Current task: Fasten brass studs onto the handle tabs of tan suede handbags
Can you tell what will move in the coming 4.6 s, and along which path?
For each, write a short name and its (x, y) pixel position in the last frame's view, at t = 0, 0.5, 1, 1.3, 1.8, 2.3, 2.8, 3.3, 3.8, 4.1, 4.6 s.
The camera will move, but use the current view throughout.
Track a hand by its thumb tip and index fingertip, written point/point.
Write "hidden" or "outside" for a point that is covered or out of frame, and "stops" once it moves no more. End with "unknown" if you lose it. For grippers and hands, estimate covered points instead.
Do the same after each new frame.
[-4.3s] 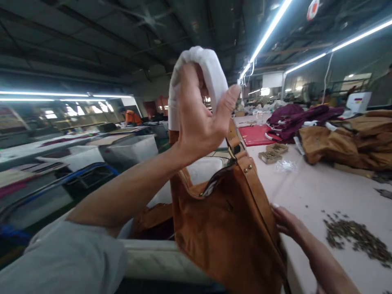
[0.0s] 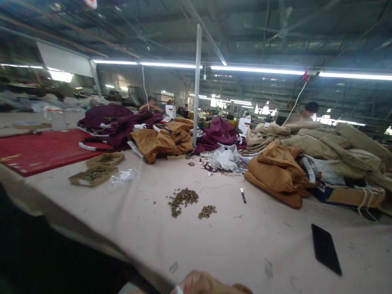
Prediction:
tan suede handbag: (240, 289) outside outside outside outside outside outside outside outside outside outside
small brass stud: hidden hidden hidden hidden hidden hidden (169, 245) outside outside outside hidden
right hand: outside outside (187, 236)/(186, 237) (180, 234)/(179, 235) (181, 235)/(181, 236) (179, 236)/(181, 240) (171, 256)/(174, 254) outside outside outside outside

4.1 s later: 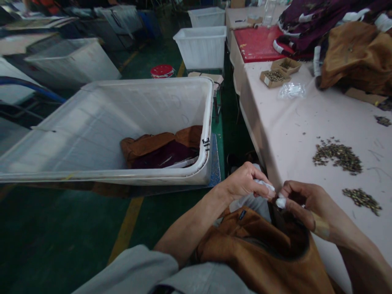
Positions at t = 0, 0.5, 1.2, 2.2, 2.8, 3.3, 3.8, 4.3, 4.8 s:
tan suede handbag: (263, 256) (266, 256) (265, 260) (291, 242) (278, 251) (273, 262) (274, 264) (279, 270) (279, 270)
left hand: (279, 198)/(275, 196) (280, 194)/(275, 192) (266, 194)/(268, 193) (289, 193)/(286, 196) (293, 201)/(290, 195) (295, 210)/(295, 209) (294, 214)/(297, 214) (296, 221)/(299, 224) (294, 219)/(300, 221)
right hand: (281, 203)/(284, 206) (282, 201)/(280, 204) (287, 205)/(292, 214) (367, 201)/(365, 199) (359, 200)/(360, 203) (307, 219)/(301, 210) (311, 220)/(309, 222) (309, 221)/(315, 223) (309, 219)/(305, 211)

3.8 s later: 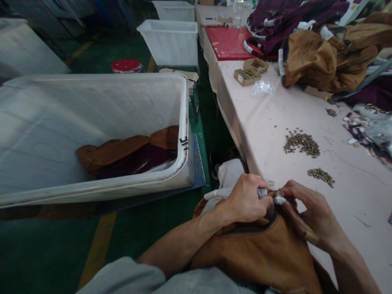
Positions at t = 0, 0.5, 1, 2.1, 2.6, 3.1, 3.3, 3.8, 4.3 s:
tan suede handbag: (257, 252) (262, 256) (262, 256) (267, 249) (259, 259) (258, 253) (255, 253) (254, 233) (256, 221)
left hand: (271, 201)/(274, 200) (273, 207)/(276, 209) (271, 206)/(276, 206) (226, 200)/(227, 196) (235, 200)/(235, 204) (233, 186)/(234, 185) (240, 193)/(241, 191) (242, 178)/(235, 187) (247, 172)/(241, 181)
right hand: (284, 203)/(283, 205) (283, 204)/(289, 206) (283, 203)/(280, 196) unknown

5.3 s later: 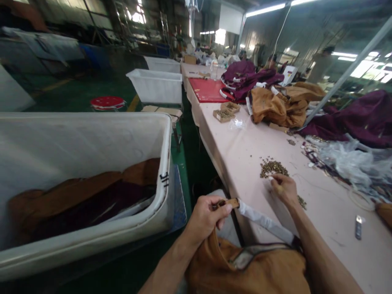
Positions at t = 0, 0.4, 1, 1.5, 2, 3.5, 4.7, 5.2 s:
tan suede handbag: (248, 268) (249, 272) (252, 287) (254, 293) (254, 292) outside hidden outside
left hand: (233, 210)/(227, 219) (234, 207)/(229, 217) (233, 213)/(230, 220) (232, 218)/(233, 219) (236, 220)/(236, 216) (241, 221)/(241, 234) (218, 207)/(229, 221) (242, 247)/(245, 239)
right hand: (272, 183)/(269, 180) (273, 191)/(273, 190) (273, 192)/(279, 194) (278, 195)/(278, 195) (263, 210)/(261, 206) (247, 225)/(240, 220) unknown

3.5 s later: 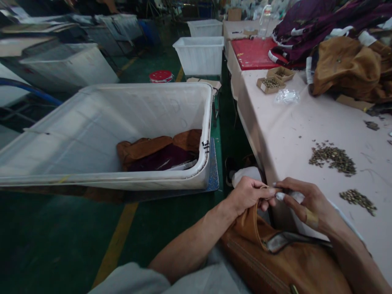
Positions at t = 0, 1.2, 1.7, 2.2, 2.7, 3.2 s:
left hand: (280, 191)/(276, 202) (254, 172)/(264, 188) (276, 213)/(280, 208) (266, 200)/(264, 194) (267, 197)/(265, 191) (269, 198)/(270, 193)

